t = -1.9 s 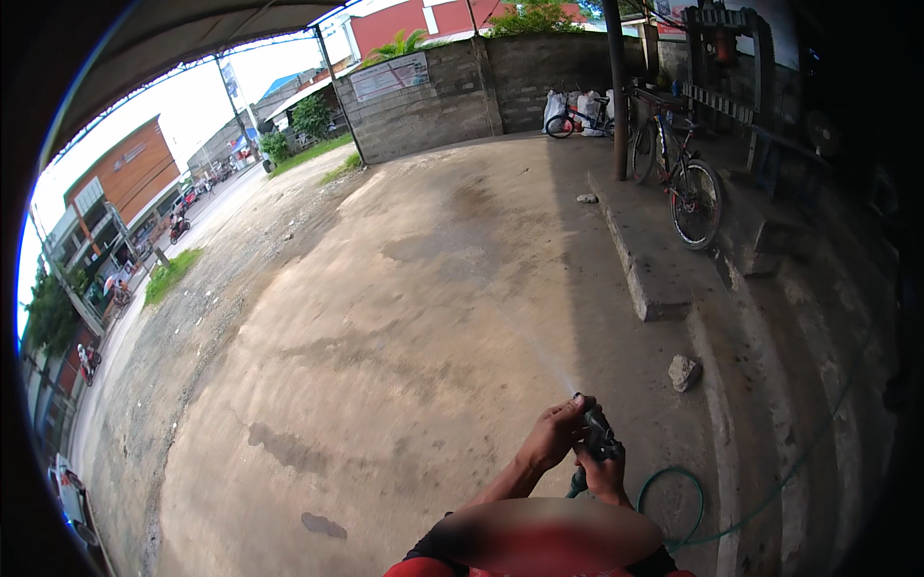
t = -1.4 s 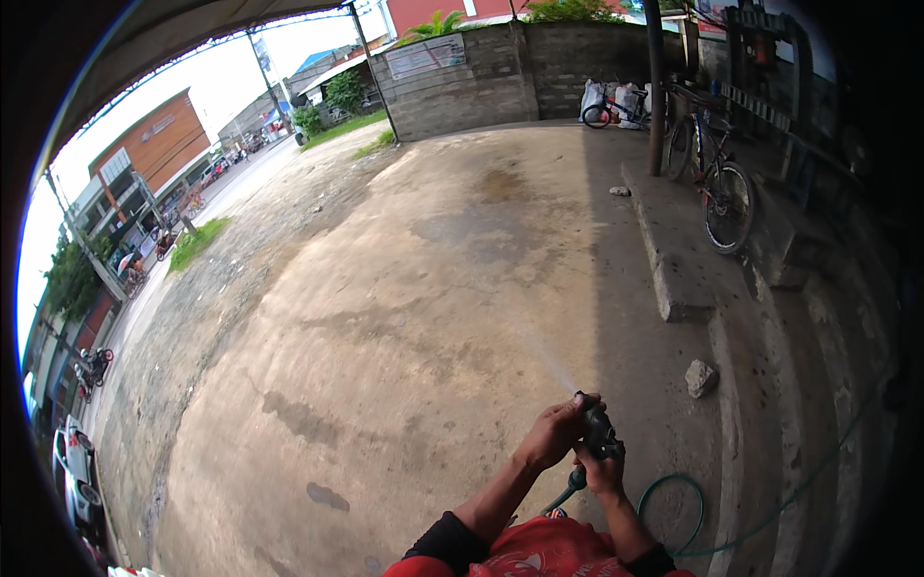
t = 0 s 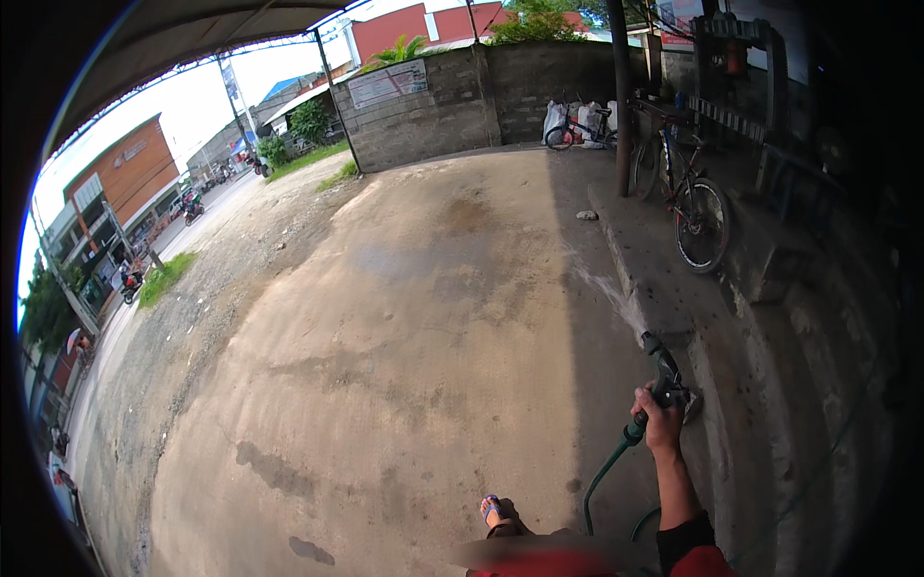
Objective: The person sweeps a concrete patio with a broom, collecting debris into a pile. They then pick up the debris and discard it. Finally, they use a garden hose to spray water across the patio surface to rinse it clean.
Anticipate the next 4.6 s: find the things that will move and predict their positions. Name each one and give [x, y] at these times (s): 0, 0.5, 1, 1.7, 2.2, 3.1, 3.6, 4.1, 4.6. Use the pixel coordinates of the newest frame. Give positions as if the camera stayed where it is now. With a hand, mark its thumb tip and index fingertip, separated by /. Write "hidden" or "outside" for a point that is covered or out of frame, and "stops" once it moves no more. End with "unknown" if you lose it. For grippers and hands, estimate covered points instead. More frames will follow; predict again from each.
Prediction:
green garden hose with spray nozzle: [667, 375] [600, 282] [579, 230] [569, 204] [561, 175] [589, 174] [604, 191] [597, 180] [595, 174]
left hand: outside [419, 463]/[421, 467] [437, 421]/[438, 427] [449, 359]/[448, 366] [460, 307]/[461, 312] [489, 297]/[488, 304] [500, 295]/[500, 302] stops
right hand: [651, 384]/[653, 390] [586, 290]/[593, 294] [563, 239]/[569, 240] [559, 208]/[563, 210] [554, 181]/[558, 182] [583, 179]/[585, 181] [597, 195]/[600, 197] [589, 185]/[591, 187] [587, 178]/[590, 180]

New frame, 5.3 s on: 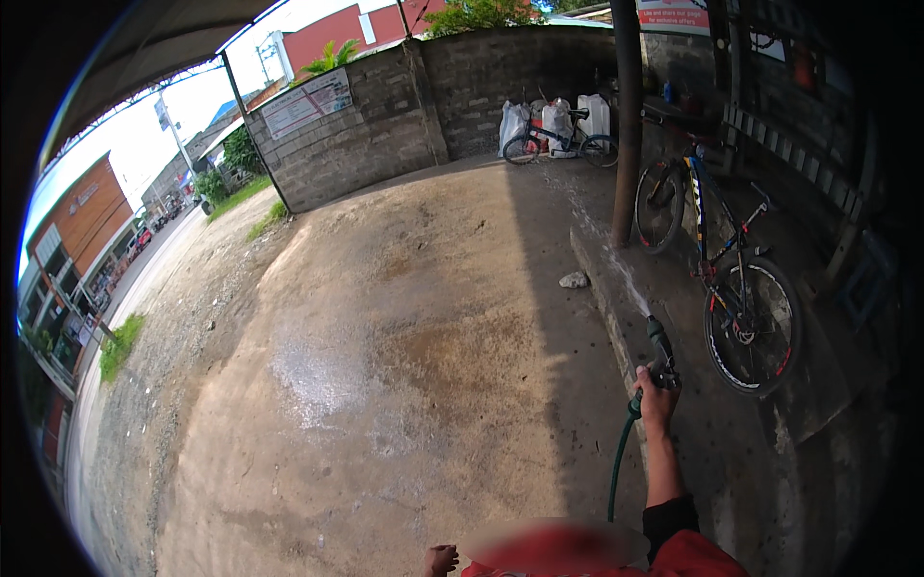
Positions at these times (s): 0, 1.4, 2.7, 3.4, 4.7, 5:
green garden hose with spray nozzle: [663, 352] [646, 347] [566, 316] [514, 325] [482, 355] [483, 376]
left hand: [452, 546]/[453, 547] [450, 529]/[452, 530] [438, 559]/[439, 560] [427, 563]/[430, 564] [416, 568]/[419, 569] [418, 573]/[421, 574]
right hand: [643, 368]/[644, 372] [621, 362]/[625, 371] [541, 338]/[548, 340] [491, 348]/[495, 350] [461, 383]/[470, 379] [468, 400]/[476, 397]

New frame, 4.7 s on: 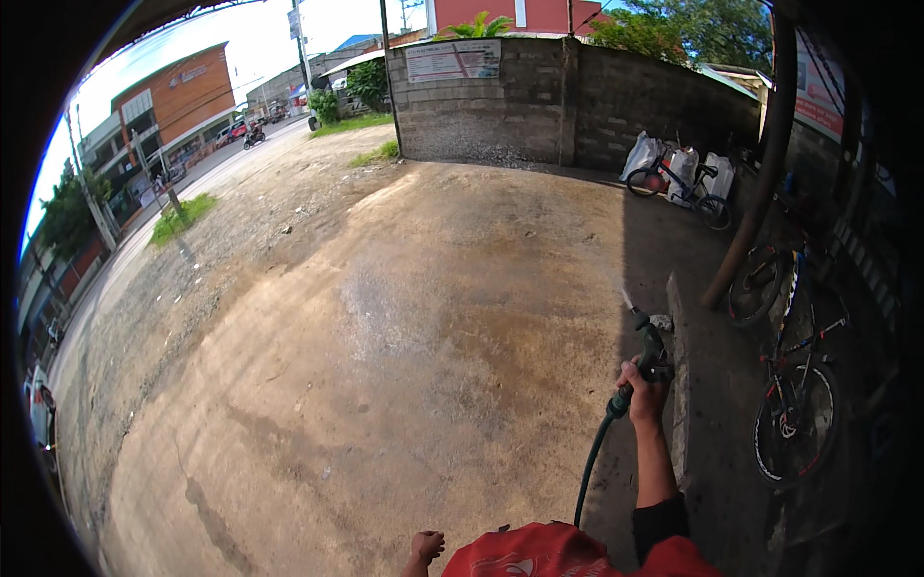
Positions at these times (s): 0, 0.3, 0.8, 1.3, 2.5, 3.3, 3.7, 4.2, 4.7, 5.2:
green garden hose with spray nozzle: [653, 346] [643, 365] [641, 411] [664, 466] outside outside outside hidden hidden hidden
left hand: [442, 535]/[443, 536] [440, 540]/[441, 542] [443, 550]/[444, 552] [446, 550]/[446, 551] outside outside outside outside outside outside
right hand: [626, 365]/[631, 363] [623, 382]/[626, 382] [622, 424]/[629, 420] [649, 478]/[653, 474] outside outside outside unknown

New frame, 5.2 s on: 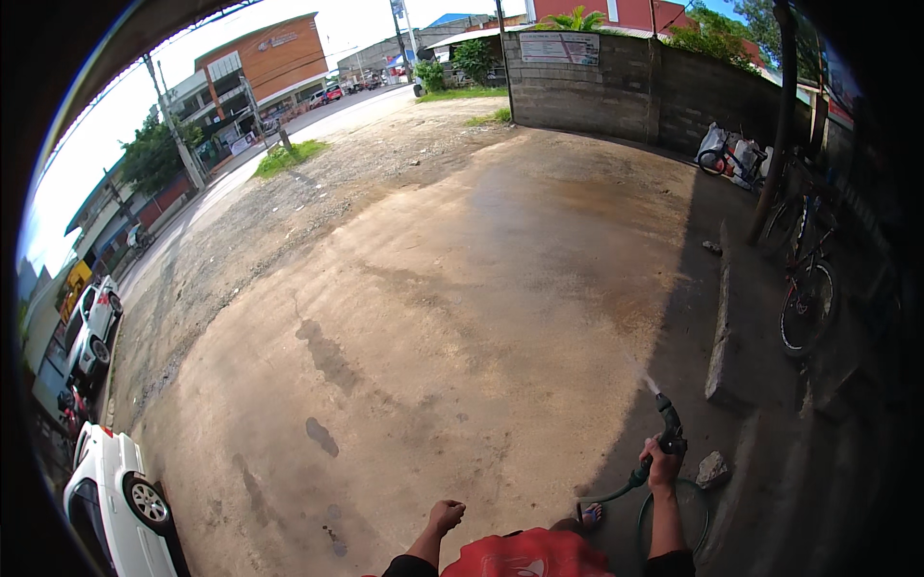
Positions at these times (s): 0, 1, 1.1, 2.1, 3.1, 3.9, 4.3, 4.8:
green garden hose with spray nozzle: [671, 424] [489, 328] [490, 315] [453, 258] [338, 397] [295, 435] [275, 423] [283, 366]
left hand: [463, 507]/[463, 509] [338, 521]/[342, 523] [336, 516]/[340, 519] [309, 420]/[311, 422] [284, 467]/[286, 469] [257, 497]/[261, 498] [249, 502]/[254, 504] [245, 474]/[250, 477]
right hand: [650, 439]/[653, 440] [475, 342]/[474, 351] [473, 335]/[473, 344] [437, 272]/[435, 282] [330, 403]/[332, 409] [290, 441]/[294, 447] [265, 432]/[271, 439] [271, 379]/[275, 383]

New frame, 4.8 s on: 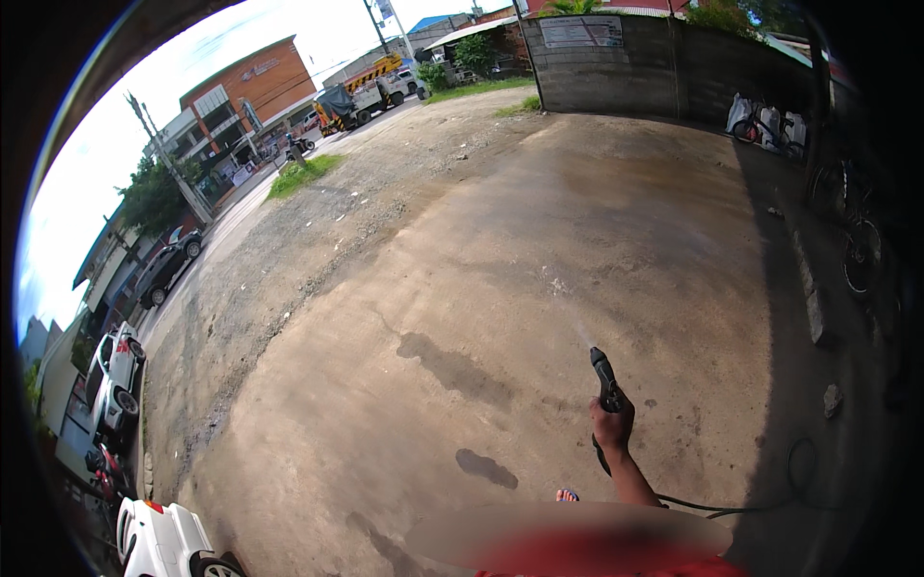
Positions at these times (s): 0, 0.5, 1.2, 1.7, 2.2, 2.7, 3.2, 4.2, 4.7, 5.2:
green garden hose with spray nozzle: [608, 381] [581, 352] [575, 404] [681, 561] hidden hidden hidden hidden hidden hidden
left hand: [466, 558]/[467, 558] [456, 528]/[458, 528] [426, 476]/[430, 479] [464, 430]/[466, 431] [575, 508]/[576, 508] [646, 545]/[640, 549] [743, 575]/[740, 573] unknown
right hand: [583, 408]/[591, 411] [566, 376]/[574, 380] [571, 413]/[575, 418] [664, 556]/[662, 560] unknown

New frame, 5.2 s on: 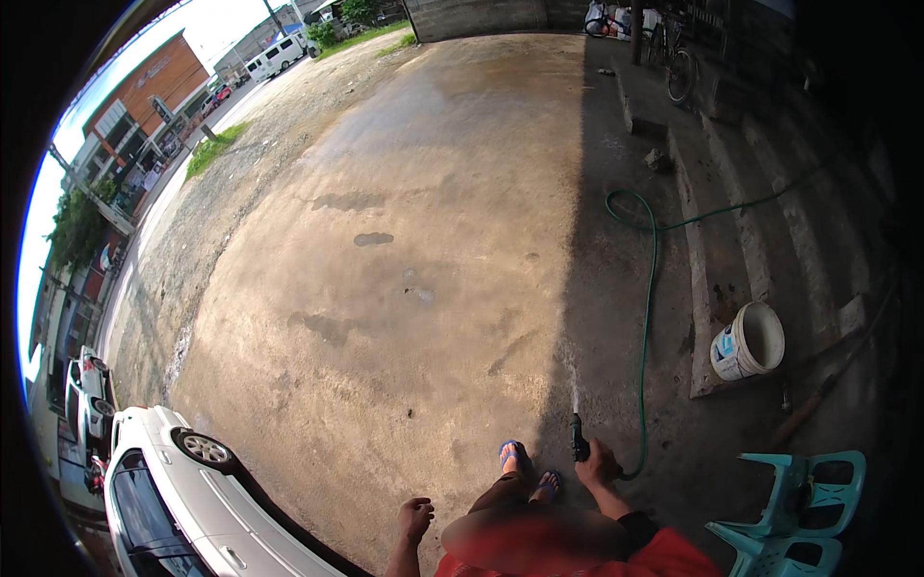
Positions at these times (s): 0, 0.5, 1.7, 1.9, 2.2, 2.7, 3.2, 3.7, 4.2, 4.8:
green garden hose with spray nozzle: [579, 439] [492, 448] [435, 409] [431, 407] [419, 415] [410, 412] [413, 405] [407, 412] stops
left hand: [430, 506]/[430, 501] [422, 507]/[424, 502] [440, 422]/[441, 418] [435, 420]/[437, 417] [442, 431]/[442, 427] [450, 445]/[451, 439] [435, 438]/[435, 433] [390, 409]/[385, 400] [391, 407]/[400, 406] [394, 403]/[405, 402]
right hand: [583, 450]/[590, 448] [498, 457]/[506, 453] [437, 417]/[444, 415] [434, 417]/[440, 415] [427, 418]/[431, 415] [418, 416]/[422, 413] [420, 411]/[423, 408] [411, 416]/[418, 416] stops

